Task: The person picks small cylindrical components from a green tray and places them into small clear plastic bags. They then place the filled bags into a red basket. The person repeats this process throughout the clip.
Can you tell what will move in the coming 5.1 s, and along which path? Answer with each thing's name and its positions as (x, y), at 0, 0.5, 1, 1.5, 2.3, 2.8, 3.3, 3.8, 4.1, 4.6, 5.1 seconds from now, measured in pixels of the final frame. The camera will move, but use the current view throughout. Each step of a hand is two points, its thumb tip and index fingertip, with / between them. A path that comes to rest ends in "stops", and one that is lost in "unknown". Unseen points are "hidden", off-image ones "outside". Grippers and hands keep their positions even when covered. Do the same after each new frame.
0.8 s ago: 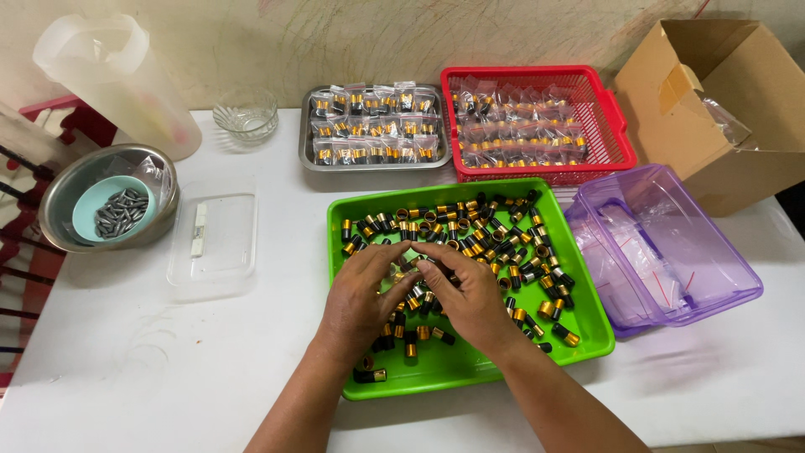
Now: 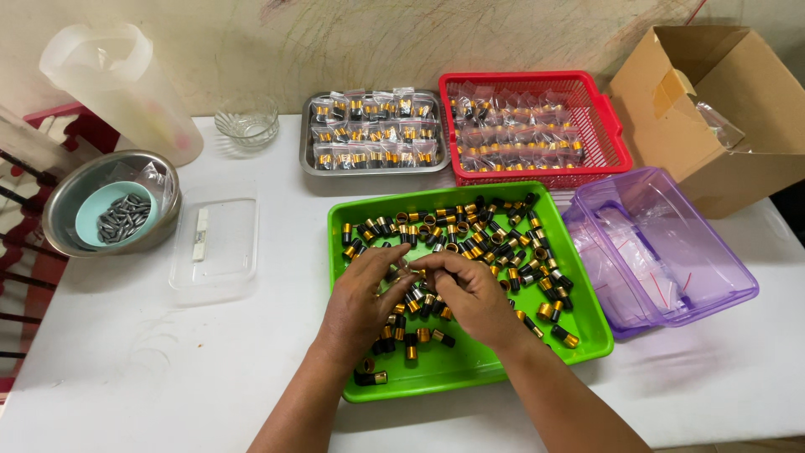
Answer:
small clear plastic bag: (402, 271) (400, 272) (399, 273) (402, 274) (403, 277) (407, 273) (412, 270) (414, 275) (417, 274) (419, 278) (420, 280)
black and gold cylindrical component: hidden hidden (433, 257) (416, 263) (405, 274) hidden hidden hidden hidden hidden hidden
left hand: (413, 276)/(411, 243) (414, 276)/(411, 244) (420, 278)/(411, 244) (417, 281)/(414, 246) (416, 281)/(415, 249) (422, 289)/(417, 242) (417, 277)/(415, 244) (415, 275)/(416, 265) (409, 272)/(411, 266) (413, 274)/(411, 267) (414, 273)/(414, 272)
right hand: (440, 280)/(413, 271) (441, 284)/(417, 260) (448, 254)/(448, 245) (422, 273)/(425, 262) (411, 277)/(410, 268) (415, 274)/(410, 270) (419, 271)/(414, 266) (427, 275)/(419, 270) (427, 274)/(426, 259) (428, 271)/(426, 269) (425, 276)/(425, 276)

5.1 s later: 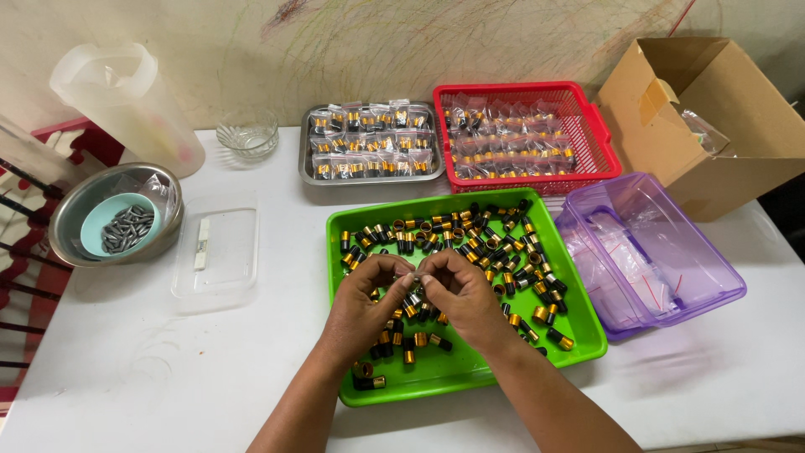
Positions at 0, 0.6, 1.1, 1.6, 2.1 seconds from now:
small clear plastic bag: (415, 284) (416, 287) (414, 289) (415, 287) (436, 199)
left hand: (410, 278)/(410, 276) (412, 278)/(412, 277) (414, 280)/(411, 281) (406, 277)/(406, 279) (413, 275)/(405, 256)
right hand: (421, 281)/(421, 280) (420, 282)/(419, 283) (417, 282)/(417, 285) (422, 279)/(418, 283) (455, 196)/(449, 197)

